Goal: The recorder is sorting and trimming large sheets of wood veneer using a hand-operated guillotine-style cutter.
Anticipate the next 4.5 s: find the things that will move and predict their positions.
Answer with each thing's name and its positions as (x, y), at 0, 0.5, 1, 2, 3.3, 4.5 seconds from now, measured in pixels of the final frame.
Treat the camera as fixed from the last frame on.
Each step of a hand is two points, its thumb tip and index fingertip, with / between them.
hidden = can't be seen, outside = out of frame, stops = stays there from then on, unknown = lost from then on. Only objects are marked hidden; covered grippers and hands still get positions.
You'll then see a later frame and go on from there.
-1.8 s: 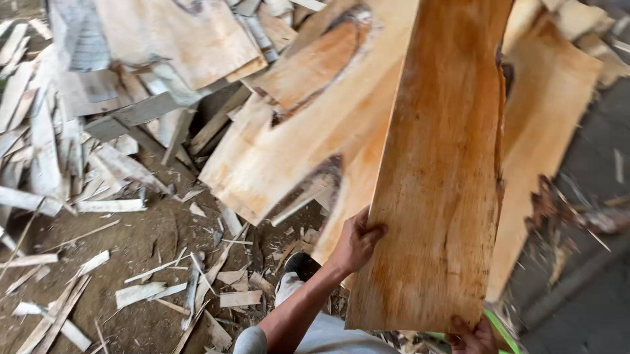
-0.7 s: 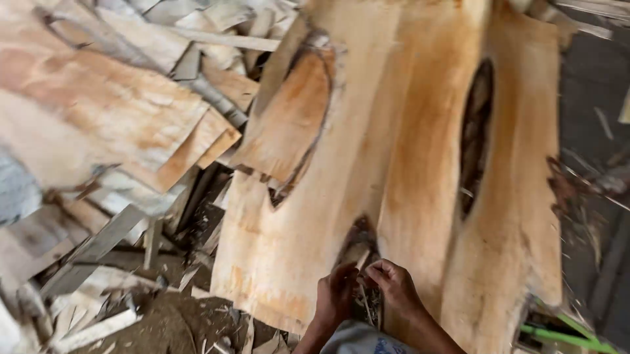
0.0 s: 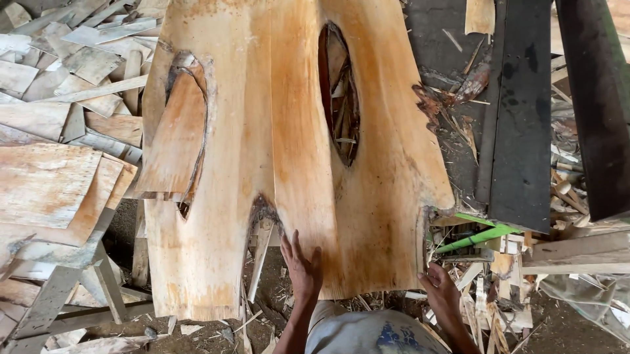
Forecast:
large veneer sheet with knot holes: (295, 152) (297, 155) (283, 156) (290, 151) (285, 147) (322, 142)
left hand: (320, 250)/(298, 230) (286, 246)/(290, 249) (280, 240)/(282, 238) (246, 216)/(261, 212) (293, 229)/(301, 225) (426, 243)/(432, 239)
right hand: (419, 273)/(433, 263) (426, 255)/(439, 250) (417, 248)/(432, 241) (430, 231)/(419, 219) (417, 279)/(430, 279) (424, 262)/(439, 223)

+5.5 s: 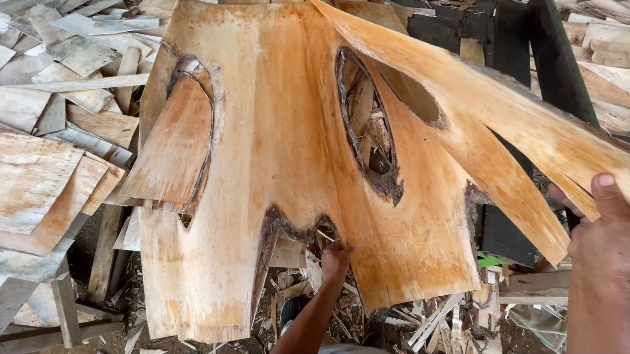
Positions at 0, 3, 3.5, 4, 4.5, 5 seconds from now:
large veneer sheet with knot holes: (320, 162) (366, 183) (356, 188) (340, 189) (345, 185) (342, 181)
left hand: (355, 245)/(341, 245) (397, 278)/(368, 265) (375, 274)/(352, 264) (365, 273)/(348, 268) (380, 285)/(366, 276) (386, 286)/(365, 274)

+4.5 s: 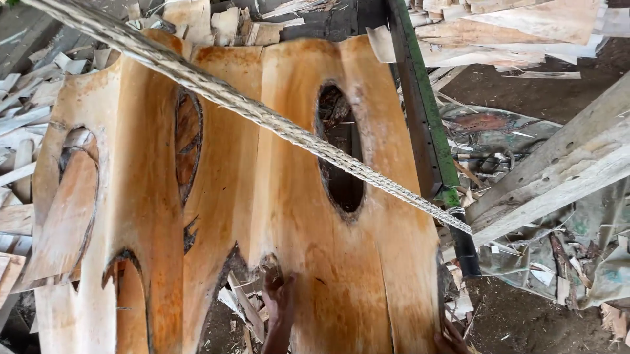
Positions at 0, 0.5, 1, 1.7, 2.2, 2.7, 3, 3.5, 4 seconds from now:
large veneer sheet with knot holes: (251, 192) (248, 189) (251, 190) (251, 201) (260, 193) (265, 190) (256, 198) (269, 187) (263, 191)
left hand: (292, 274)/(282, 269) (303, 273)/(286, 268) (305, 272)/(294, 258) (318, 286)/(304, 272) (275, 271)/(273, 273) (294, 272)/(298, 270) (319, 274)/(318, 268) (277, 271)/(285, 267) (295, 258)/(299, 260)
right hand: (435, 328)/(438, 309) (436, 316)/(436, 302) (442, 315)/(443, 303) (450, 328)/(460, 320) (435, 320)/(451, 311) (429, 315)/(445, 305) (429, 318)/(441, 305) (433, 316)/(440, 303) (431, 305)/(447, 298)

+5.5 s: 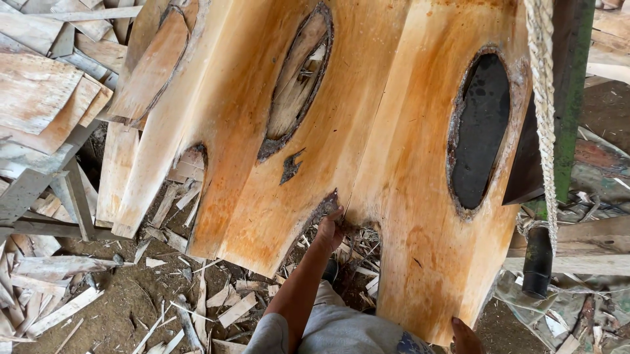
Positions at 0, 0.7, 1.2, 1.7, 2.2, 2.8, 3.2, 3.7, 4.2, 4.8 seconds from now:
large veneer sheet with knot holes: (340, 138) (327, 140) (335, 139) (342, 148) (278, 133) (280, 131) (215, 96) stops
veneer strip with curved bark edge: hidden hidden hidden hidden hidden hidden (415, 138) (433, 141) (437, 148) (435, 138)
left hand: (342, 206)/(349, 209) (345, 215)/(351, 216) (366, 215)/(366, 217) (401, 257)/(404, 253) (359, 245)/(358, 238) (347, 169)/(333, 163) (349, 153)/(347, 151) (397, 151)/(399, 141) (409, 148)/(407, 141) (411, 142)/(409, 137)
right hand: (453, 320)/(450, 316) (443, 324)/(457, 320) (441, 312)/(450, 308) (536, 313)/(505, 297) (519, 258)/(519, 244) (515, 261)/(522, 252) (520, 265)/(525, 255) (514, 250)/(524, 234) (495, 251)/(516, 227) (491, 252)/(515, 233)

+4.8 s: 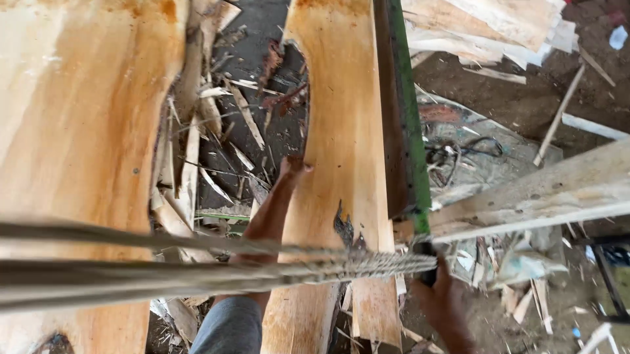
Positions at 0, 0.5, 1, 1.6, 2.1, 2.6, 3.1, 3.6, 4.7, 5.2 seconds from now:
veneer strip with curved bark edge: (333, 167) (328, 176) (306, 189) (301, 198) (286, 198) (130, 159) (218, 189) stops
veneer piece with one oval hole: hidden (374, 285) (374, 285) (374, 285) (374, 285) (374, 285) (455, 232) (490, 233) outside (621, 305)
left hand: (312, 167)/(309, 161) (308, 164)/(307, 156) (291, 166)/(290, 158) (297, 180)/(294, 167) (281, 168)/(273, 146) (114, 199)/(79, 172) (303, 302)/(302, 287) (320, 331)/(318, 316) (539, 248)/(517, 252) (551, 170)/(541, 166)
right hand: (415, 278)/(428, 250) (405, 289)/(422, 266) (408, 294)/(422, 267) (334, 278)/(344, 265) (322, 266)/(326, 251) (323, 295)/(331, 274) (420, 266)/(438, 261) (445, 243)/(445, 250) (553, 341)/(567, 343) (561, 294)/(575, 283)

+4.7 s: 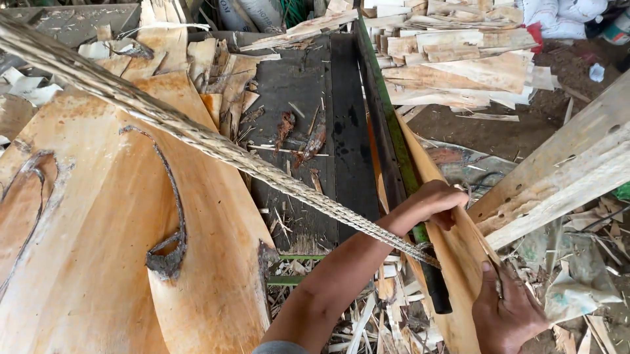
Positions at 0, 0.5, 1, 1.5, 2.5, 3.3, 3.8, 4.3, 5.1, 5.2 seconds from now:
veneer piece with one oval hole: (453, 241) (451, 182) (377, 171) (373, 159) (358, 172) (281, 164) (271, 162) (246, 177) (248, 189) (250, 185)
left hand: (467, 200)/(457, 211) (439, 130)/(436, 131) (302, 96)/(305, 97) (289, 98)/(295, 100) (281, 46)/(285, 48) (201, 194)/(194, 187) (297, 283)/(275, 249) (279, 283)/(282, 254) (302, 338)/(301, 313) (283, 305)/(275, 281)
right hand: (490, 271)/(500, 268) (452, 209)/(455, 195) unknown

